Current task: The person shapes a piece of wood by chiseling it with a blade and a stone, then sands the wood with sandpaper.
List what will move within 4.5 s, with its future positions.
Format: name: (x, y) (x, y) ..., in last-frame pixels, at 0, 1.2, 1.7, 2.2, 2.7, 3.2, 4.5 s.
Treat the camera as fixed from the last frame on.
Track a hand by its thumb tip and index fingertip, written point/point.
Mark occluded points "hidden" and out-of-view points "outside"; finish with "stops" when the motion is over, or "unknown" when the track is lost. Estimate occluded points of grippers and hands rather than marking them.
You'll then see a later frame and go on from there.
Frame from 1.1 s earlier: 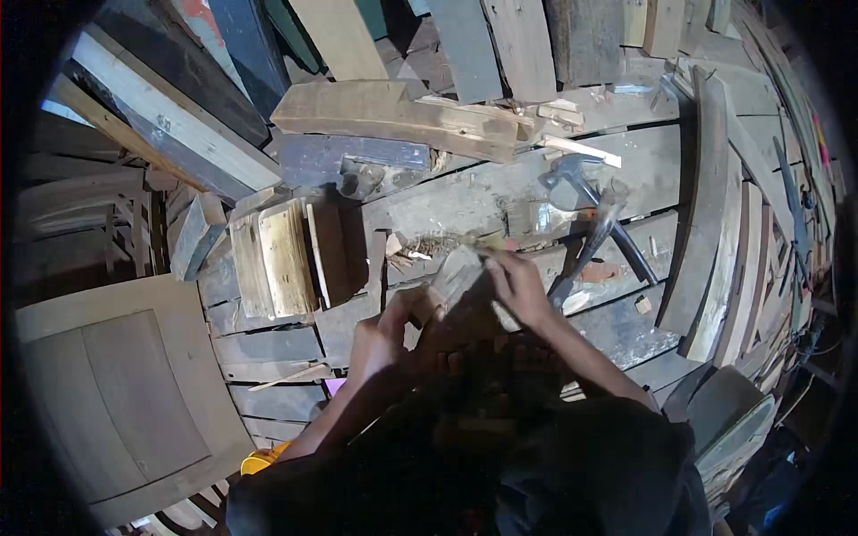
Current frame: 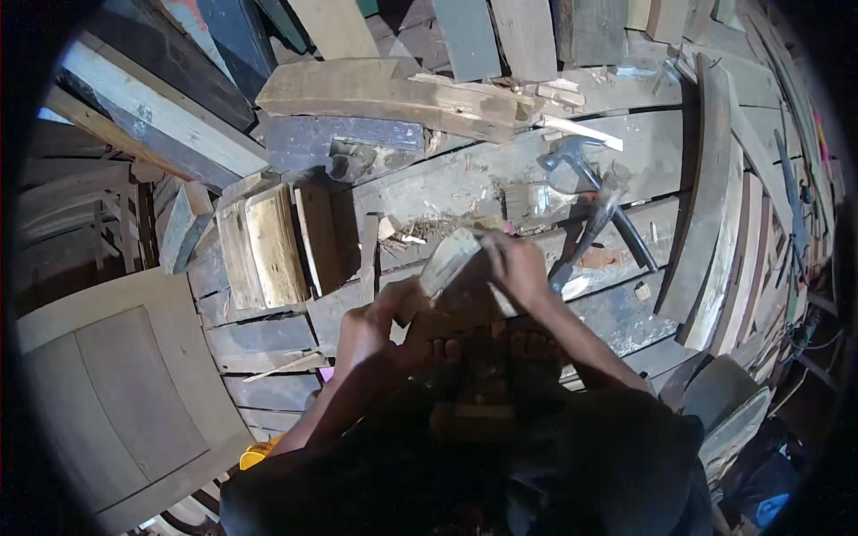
short shaped piece of wood: (440, 272) (424, 297) (426, 292) (433, 292) (427, 292) (421, 313) (422, 306)
yellow-green sandpaper with pink edge: (493, 225) (469, 258) (466, 247) (480, 228) (479, 228) (452, 253) (452, 242)
left hand: (426, 309)/(418, 286) (429, 317)/(421, 288) (428, 324)/(424, 282) (421, 326)/(419, 289) (422, 328)/(418, 290) (429, 331)/(421, 293) (419, 335)/(419, 305)
right hand: (487, 252)/(480, 243) (483, 276)/(480, 259) (477, 286)/(464, 254) (484, 261)/(477, 250) (473, 273)/(469, 261) (472, 277)/(467, 261) (458, 290)/(449, 267)

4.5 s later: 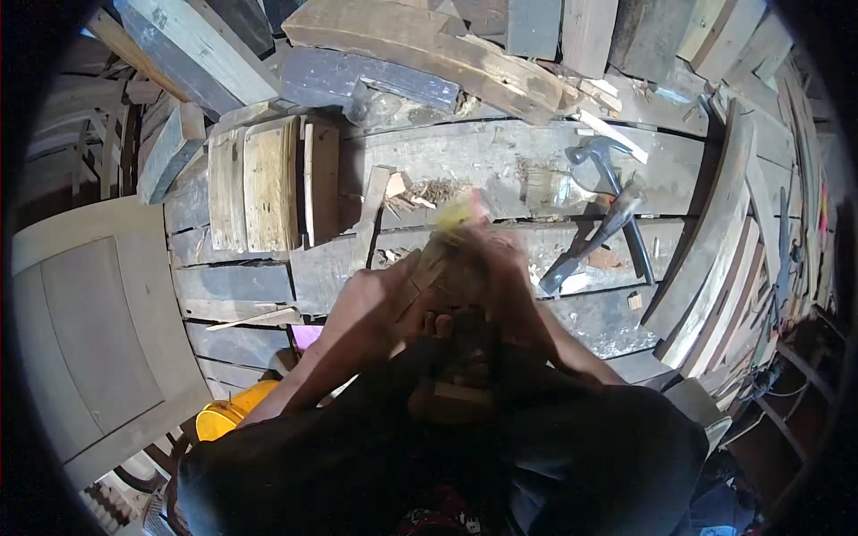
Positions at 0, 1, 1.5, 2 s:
short shaped piece of wood: (426, 275) (391, 216) (475, 193) (447, 274)
yellow-green sandpaper with pink edge: (460, 212) hidden hidden (518, 233)
left hand: (418, 306)/(423, 273) (362, 215)/(365, 197) (488, 269)/(473, 222) (437, 243)/(436, 237)
right hand: (458, 263)/(453, 238) (453, 242)/(457, 170) (508, 202)/(484, 218) (473, 298)/(451, 252)

